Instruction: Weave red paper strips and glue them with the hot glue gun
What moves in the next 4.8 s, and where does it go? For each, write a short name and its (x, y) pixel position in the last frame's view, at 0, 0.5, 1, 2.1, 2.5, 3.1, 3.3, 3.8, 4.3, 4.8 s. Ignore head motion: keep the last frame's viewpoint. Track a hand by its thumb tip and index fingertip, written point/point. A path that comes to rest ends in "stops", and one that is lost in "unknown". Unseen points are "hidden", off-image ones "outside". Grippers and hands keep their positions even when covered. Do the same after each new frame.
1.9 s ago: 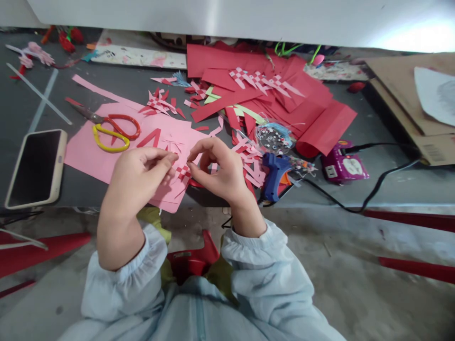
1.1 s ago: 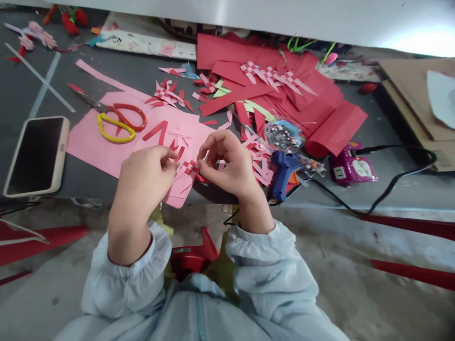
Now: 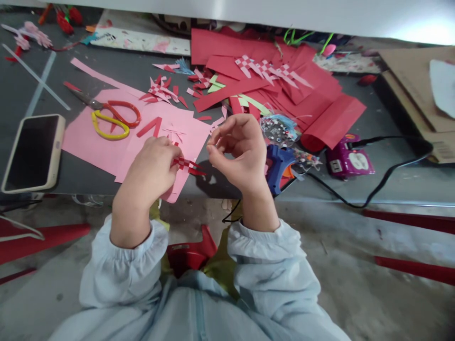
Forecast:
red and pink woven paper fish: (185, 164) (170, 168) (171, 170) (171, 172) (172, 172) (172, 172) (172, 172) (172, 172) (179, 171) (181, 172)
left hand: (173, 162)/(181, 162) (157, 161)/(171, 157) (152, 165)/(163, 166) (150, 168)/(168, 167) (141, 170)/(150, 164) (168, 181)/(161, 171) (170, 182)/(163, 173) (172, 182)/(164, 175) (167, 178)/(168, 177) (163, 179)/(176, 177)
right hand: (206, 147)/(219, 134) (214, 148)/(230, 135) (203, 150)/(218, 138) (196, 156)/(208, 140) (194, 155)/(208, 142) (198, 149)/(215, 138) (197, 150)/(212, 138) (200, 151)/(210, 139) (202, 153)/(212, 141) (202, 148)/(215, 136)

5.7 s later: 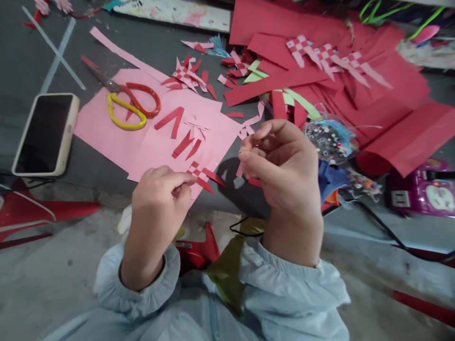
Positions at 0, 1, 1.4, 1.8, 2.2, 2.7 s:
left hand: (180, 182)/(195, 181) (201, 176)/(201, 175) (206, 173)/(207, 168) (208, 172)/(208, 168) (197, 176)/(198, 182) (176, 182)/(185, 174)
right hand: (238, 156)/(259, 142) (205, 176)/(210, 166) (209, 169)/(220, 159) (210, 167)/(224, 158) (204, 178)/(212, 167) (201, 178)/(204, 172)

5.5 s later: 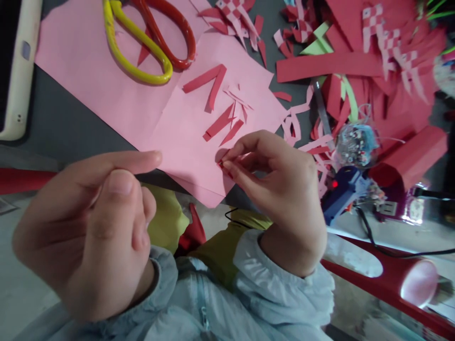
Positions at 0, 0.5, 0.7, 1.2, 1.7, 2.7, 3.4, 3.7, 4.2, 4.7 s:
red and pink woven paper fish: (225, 163) (225, 163) (225, 163) (225, 163) (225, 163) (216, 139) (358, 94) (356, 119) (334, 127) (318, 145)
right hand: (230, 164)/(229, 165) (246, 174)/(230, 174) (247, 177)/(227, 177) (266, 159)/(262, 164) (355, 126)/(346, 132) (363, 153)/(411, 155) (367, 116)/(328, 101) (375, 133)/(319, 143) (339, 134)/(314, 145) (322, 138)/(304, 149)

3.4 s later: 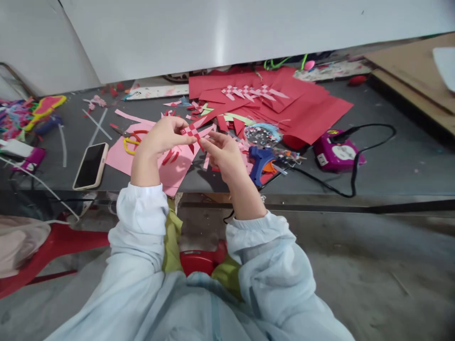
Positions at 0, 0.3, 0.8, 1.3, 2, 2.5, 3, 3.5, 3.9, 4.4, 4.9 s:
red and pink woven paper fish: (193, 133) (194, 139) (191, 144) (193, 151) (189, 141) (194, 135) (195, 137) (196, 144) (201, 148) stops
red and pink woven paper fish: (169, 120) (169, 120) (169, 120) (169, 120) (169, 120) (168, 119) (160, 107) (175, 177) (176, 180) (177, 180) (177, 175)
left hand: (196, 141)/(186, 139) (199, 145)/(189, 143) (194, 143)/(188, 149) (177, 138)/(178, 145) (161, 129)/(163, 127) (166, 122)/(160, 119) (159, 110)/(156, 115) (171, 180)/(172, 171) (171, 184)/(169, 177) (178, 184)/(175, 174) (181, 179)/(174, 170)
right hand: (197, 137)/(205, 134) (195, 142)/(203, 149) (195, 145)/(201, 151) (195, 148)/(201, 154) (191, 140)/(197, 146) (199, 134)/(203, 144) (198, 137)/(204, 145) (199, 142)/(208, 148) (209, 148)/(213, 151) (207, 154)/(208, 143) (254, 158)/(261, 157)

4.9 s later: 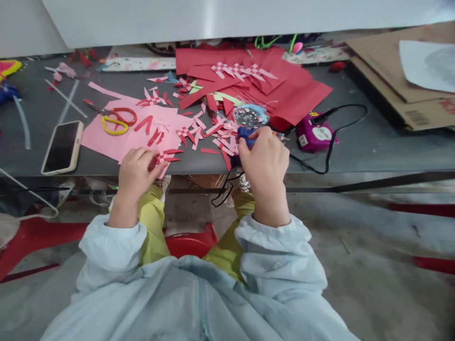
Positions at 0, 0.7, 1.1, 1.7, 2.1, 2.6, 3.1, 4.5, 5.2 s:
blue hot glue gun: (247, 138) (252, 137) (308, 132) (339, 151) (347, 150) (348, 145) (283, 145) (270, 146) (270, 146)
long translucent glue stick: hidden hidden (263, 144) (263, 144) (255, 137) (255, 116) (260, 115) (244, 110) (218, 115)
left hand: (167, 163)/(159, 154) (164, 159)/(160, 154) (158, 156)/(158, 151) (227, 132)/(228, 137) (234, 125)/(236, 130) (250, 107)/(243, 109) (242, 110)/(240, 103) (234, 135)/(231, 133) (185, 109)/(192, 106)
right hand: (240, 140)/(247, 139) (246, 147)/(259, 136) (297, 148)/(321, 140) (326, 170)/(342, 163) (338, 173)/(346, 164) (336, 164)/(345, 161) (278, 162)/(288, 155) (264, 155)/(254, 164) (228, 156)/(231, 159)

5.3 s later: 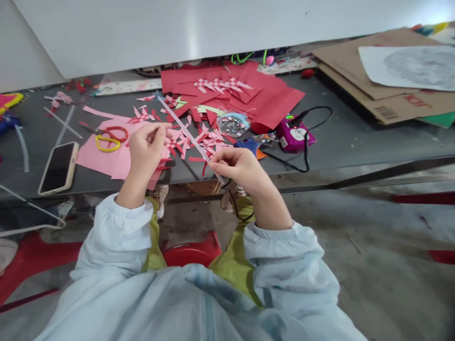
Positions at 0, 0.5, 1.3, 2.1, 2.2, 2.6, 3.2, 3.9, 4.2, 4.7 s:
long translucent glue stick: (190, 137) (138, 136) (135, 155) (194, 171) (194, 171) (195, 174) (187, 177) (187, 181) stops
left hand: (166, 124)/(172, 128) (133, 120)/(143, 127) (138, 144)/(147, 148) (194, 186)/(193, 187) (194, 186)/(193, 187) (193, 188)/(193, 190) (190, 185)/(185, 188) stops
right hand: (207, 167)/(212, 168) (187, 181)/(192, 180) (185, 178)/(197, 184) (196, 156)/(199, 154) (194, 161)/(199, 158) (190, 166)/(195, 165) (182, 172)/(184, 168) (187, 167)/(185, 164) stops

